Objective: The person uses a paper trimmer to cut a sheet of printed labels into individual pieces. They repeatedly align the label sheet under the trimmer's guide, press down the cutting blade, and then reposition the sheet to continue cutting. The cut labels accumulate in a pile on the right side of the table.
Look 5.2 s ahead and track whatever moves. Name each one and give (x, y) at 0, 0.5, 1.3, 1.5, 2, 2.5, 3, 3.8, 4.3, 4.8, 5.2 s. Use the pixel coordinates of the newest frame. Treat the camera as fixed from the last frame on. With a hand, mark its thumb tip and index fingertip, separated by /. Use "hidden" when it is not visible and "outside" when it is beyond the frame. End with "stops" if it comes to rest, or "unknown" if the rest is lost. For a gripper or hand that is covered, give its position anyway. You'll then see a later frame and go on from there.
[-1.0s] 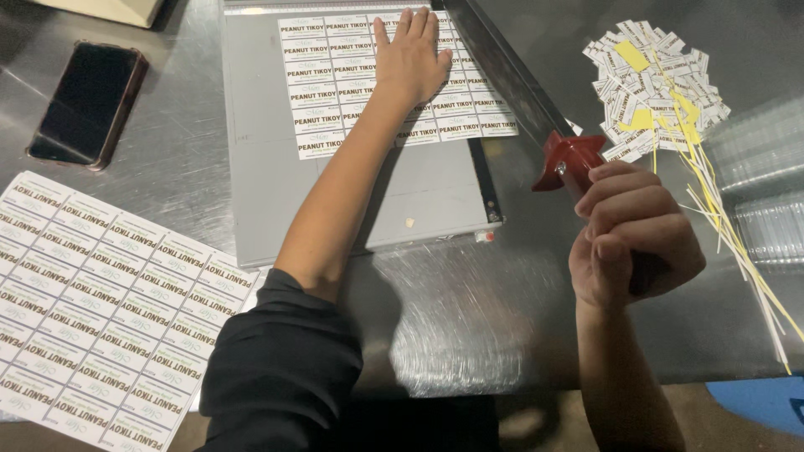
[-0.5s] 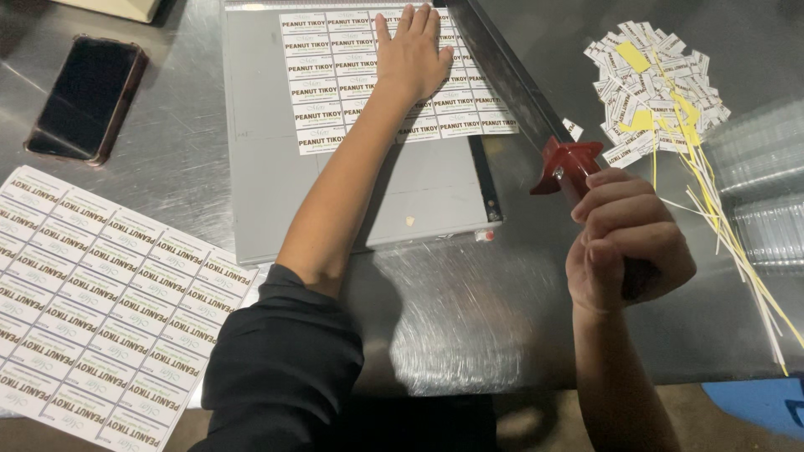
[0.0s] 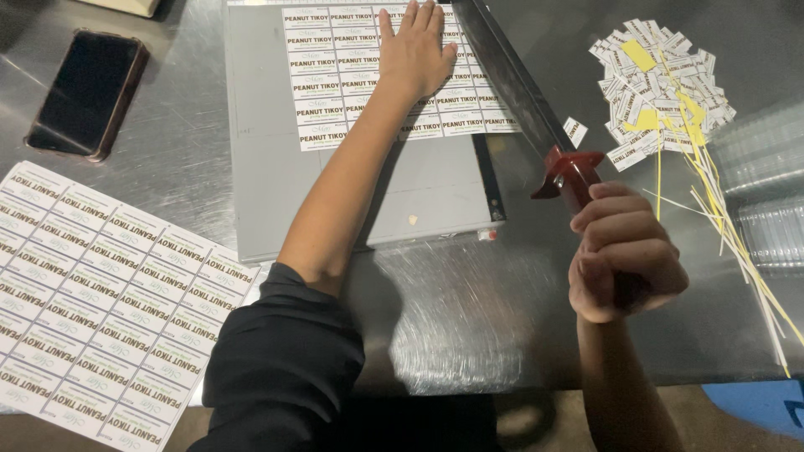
paper trimmer blade arm with red handle: (545, 131) (532, 143) (520, 153) (520, 154) (513, 157) (515, 159) (520, 155) (574, 69) (562, 79) (538, 110) (518, 129)
sheet of printed Peanut Tikoy labels: (397, 73) (394, 72) (394, 70) (394, 70) (394, 71) (398, 73) (401, 71) (422, 64) (421, 54) stops
left hand: (452, 45)/(434, 5) (452, 47)/(435, 5) (453, 44)/(437, 1) (454, 44)/(439, 0) (454, 44)/(438, 1) (455, 44)/(439, 4) (456, 44)/(439, 2) (440, 45)/(420, 5) (440, 30)/outside (443, 36)/outside (443, 36)/outside
right hand: (595, 255)/(596, 255) (559, 266)/(571, 264) (538, 263)/(551, 276) (535, 265)/(551, 279) (525, 274)/(537, 283) (526, 279)/(539, 288) (541, 274)/(551, 280) (675, 114)/(667, 137) (642, 139)/(643, 153) (582, 217)/(586, 219) (543, 246)/(559, 251)

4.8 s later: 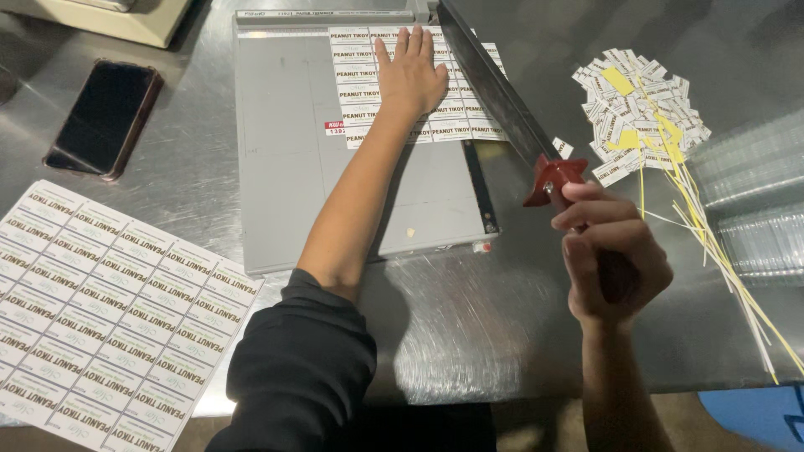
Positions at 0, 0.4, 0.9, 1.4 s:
paper trimmer blade arm with red handle: (533, 138) (514, 153) (509, 156) (504, 164)
right hand: (575, 233)/(579, 235) (540, 259)/(555, 264) (529, 269)/(547, 267) (528, 274)/(533, 274)

